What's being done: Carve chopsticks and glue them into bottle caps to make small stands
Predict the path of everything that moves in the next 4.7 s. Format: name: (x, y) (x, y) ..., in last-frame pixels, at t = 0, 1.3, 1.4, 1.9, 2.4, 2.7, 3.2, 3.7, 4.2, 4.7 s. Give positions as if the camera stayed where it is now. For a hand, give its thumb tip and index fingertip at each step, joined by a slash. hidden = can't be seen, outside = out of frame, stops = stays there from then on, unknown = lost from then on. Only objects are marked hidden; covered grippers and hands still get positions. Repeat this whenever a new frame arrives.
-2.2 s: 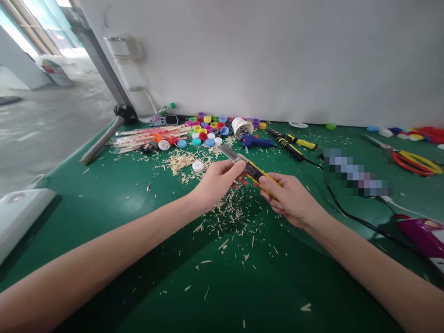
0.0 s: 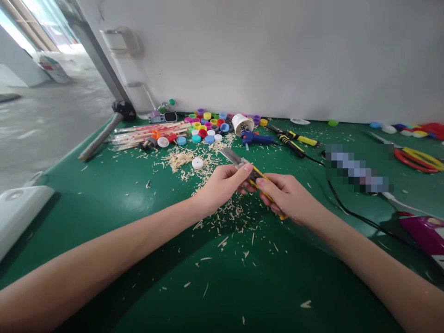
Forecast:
yellow and black utility knife: (257, 179) (252, 176) (251, 174) (252, 170) (253, 174) (251, 169) (251, 169) (253, 169) (259, 173) (257, 176)
left hand: (253, 164)/(258, 183) (248, 171)/(247, 171) (246, 170)/(247, 172) (248, 161)/(252, 170) (245, 159)/(249, 168) (246, 162)/(244, 162) (248, 164)/(248, 165) (250, 166)/(249, 168) (258, 174)/(260, 177) (256, 170)/(257, 175)
right hand: (255, 179)/(258, 194) (255, 183)/(255, 188) (255, 182)/(255, 189) (258, 178)/(258, 188) (258, 179)/(255, 187) (258, 182)/(257, 185) (260, 178)/(260, 188) (260, 177)/(266, 191) (256, 177)/(263, 195) (253, 179)/(253, 190)

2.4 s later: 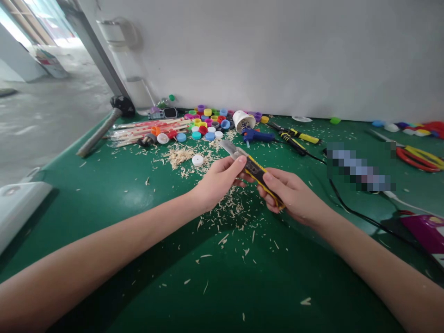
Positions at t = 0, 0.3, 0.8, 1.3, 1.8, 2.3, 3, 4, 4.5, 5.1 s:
left hand: (247, 156)/(251, 164) (247, 159)/(246, 159) (250, 161)/(249, 162) (251, 163)/(250, 165) (260, 171)/(261, 174) (258, 167)/(258, 172) (253, 162)/(252, 175) (254, 162)/(256, 168) (256, 167)/(256, 168) (246, 156)/(248, 164)
right hand: (260, 176)/(257, 184) (259, 179)/(258, 182) (262, 175)/(261, 185) (262, 174)/(268, 188) (257, 174)/(265, 192) (255, 176)/(254, 187) (252, 176)/(252, 188) (255, 174)/(255, 186) (254, 180)/(258, 191) (257, 178)/(255, 185)

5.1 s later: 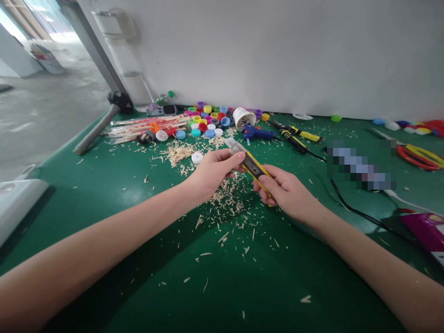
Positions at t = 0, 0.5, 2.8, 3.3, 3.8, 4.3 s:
yellow and black utility knife: (255, 168) (254, 169) (269, 165) (266, 157) (265, 148) (260, 156)
right hand: (258, 175)/(256, 183) (258, 171)/(255, 180) (265, 172)/(267, 172) (267, 165)/(259, 158) (275, 159)/(271, 163) (265, 170)/(258, 171)

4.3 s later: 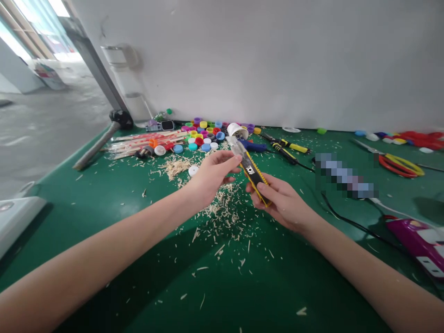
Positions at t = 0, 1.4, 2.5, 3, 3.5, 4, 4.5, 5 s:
yellow and black utility knife: (251, 171) (250, 179) (255, 175) (237, 170) (265, 193) (267, 195) (268, 194) (270, 192)
left hand: (244, 156)/(240, 160) (247, 161)/(248, 172) (266, 184)/(260, 171) (246, 162)/(248, 161) (272, 198)/(269, 208) (271, 196)/(267, 212) (271, 196)/(264, 213) (271, 195)/(263, 214)
right hand: (256, 184)/(250, 184) (256, 188)/(243, 176) (267, 170)/(244, 170) (279, 163)/(263, 163) (286, 160)/(265, 167) (287, 163)/(269, 172) (287, 166)/(269, 174) (286, 166)/(269, 175)

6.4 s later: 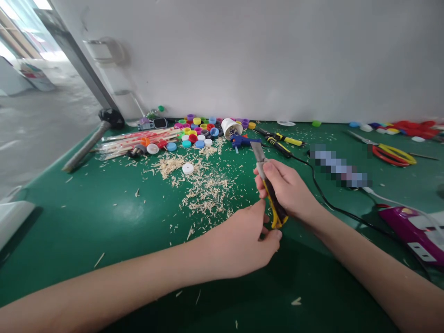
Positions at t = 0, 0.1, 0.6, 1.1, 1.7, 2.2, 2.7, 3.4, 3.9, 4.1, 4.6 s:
yellow and black utility knife: (268, 186) (272, 182) (261, 187) (256, 189) (255, 191) (254, 193) stops
left hand: (282, 230)/(278, 217) (285, 232)/(279, 218) (234, 166)/(231, 172) (232, 175)/(222, 179) (228, 176)/(221, 181) (228, 178)/(221, 184) (233, 182)/(225, 189) (231, 181)/(222, 189) (233, 183)/(225, 191) (235, 184)/(226, 191) (231, 189)/(224, 192)
right hand: (263, 162)/(257, 175) (265, 162)/(262, 176) (249, 183)/(248, 189) (245, 189)/(249, 195) (247, 189)/(252, 201) (243, 193)/(254, 202) (241, 192)/(255, 202) (247, 195)/(248, 200) (242, 192)/(251, 201) (241, 191)/(256, 201) (238, 192)/(253, 203)

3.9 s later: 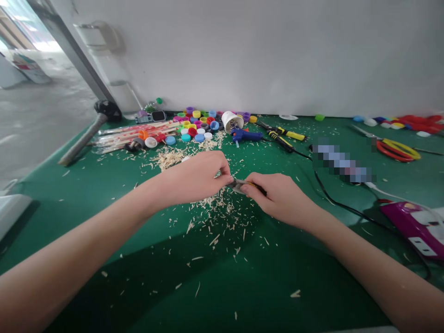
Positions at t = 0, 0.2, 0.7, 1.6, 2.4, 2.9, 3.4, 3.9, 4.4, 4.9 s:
left hand: (234, 177)/(225, 185) (235, 178)/(226, 185) (231, 183)/(224, 186) (234, 184)/(226, 190) (236, 185)/(226, 190) (237, 186)/(227, 190) (238, 188)/(227, 194) (233, 183)/(223, 189) stops
right hand: (243, 186)/(251, 195) (242, 186)/(257, 196) (239, 186)/(253, 198) (238, 192)/(252, 195) (251, 194)/(248, 203) (255, 193)/(256, 203) (254, 198)/(253, 203) (257, 196)/(242, 194) (272, 158)/(269, 165) (253, 192)/(243, 189)

